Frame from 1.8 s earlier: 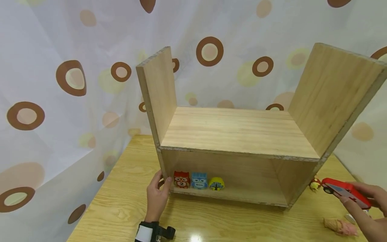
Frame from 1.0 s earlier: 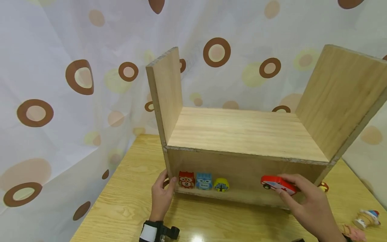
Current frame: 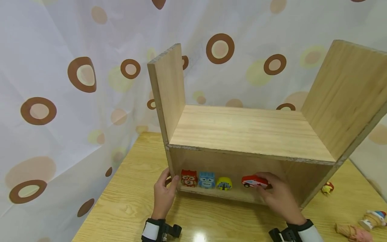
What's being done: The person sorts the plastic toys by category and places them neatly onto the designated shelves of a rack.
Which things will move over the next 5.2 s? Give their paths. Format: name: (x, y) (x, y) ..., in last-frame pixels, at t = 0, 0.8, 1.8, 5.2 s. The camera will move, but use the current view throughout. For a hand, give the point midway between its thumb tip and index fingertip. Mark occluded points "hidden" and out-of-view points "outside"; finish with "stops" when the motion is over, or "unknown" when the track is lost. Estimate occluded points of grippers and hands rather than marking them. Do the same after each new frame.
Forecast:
red toy ambulance: (255, 182) (246, 184) stops
right hand: (256, 178) (247, 181) (263, 184) unknown

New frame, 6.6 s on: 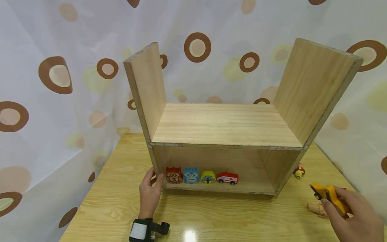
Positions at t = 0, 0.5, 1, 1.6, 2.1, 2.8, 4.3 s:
yellow toy tow truck: (330, 198) (286, 181) (259, 170) (254, 171) (251, 173) (250, 177) (255, 180)
right hand: (329, 191) (286, 178) (261, 167) (254, 167) (253, 169) (252, 174) (311, 175)

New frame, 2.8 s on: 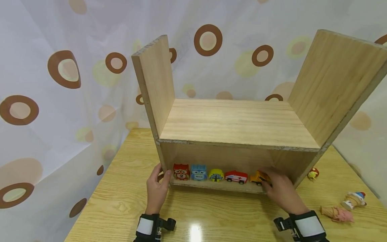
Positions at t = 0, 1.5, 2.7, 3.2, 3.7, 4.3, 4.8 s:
pink ice cream cone toy: (337, 214) (337, 214) hidden (338, 213) (338, 213) (354, 200) (363, 187)
right hand: (262, 174) (328, 178) unknown

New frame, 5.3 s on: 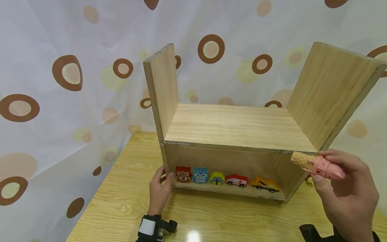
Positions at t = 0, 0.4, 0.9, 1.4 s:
pink ice cream cone toy: (319, 166) (277, 145) (234, 131) (204, 124)
right hand: (319, 164) (279, 144) (237, 131) (207, 122)

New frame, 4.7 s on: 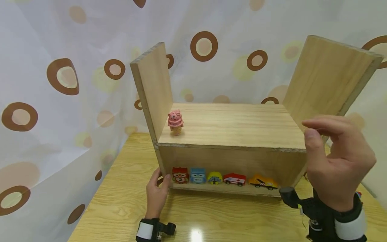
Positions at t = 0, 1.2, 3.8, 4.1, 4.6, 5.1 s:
blue and white ice cream toy with red top: (347, 199) (347, 199) (347, 195) (348, 190) (355, 166) (355, 154)
right hand: (309, 125) (354, 162) (344, 193) (344, 184) (353, 157) (350, 143)

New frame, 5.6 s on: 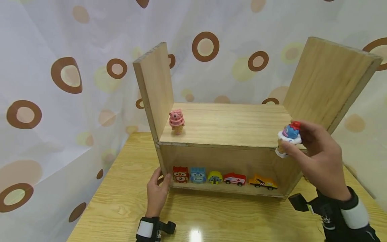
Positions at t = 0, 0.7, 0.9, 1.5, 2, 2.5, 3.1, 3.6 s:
blue and white ice cream toy with red top: (288, 138) (245, 123) (232, 122) (208, 119) (202, 120) stops
right hand: (288, 134) (246, 121) (234, 120) (210, 117) (204, 119) stops

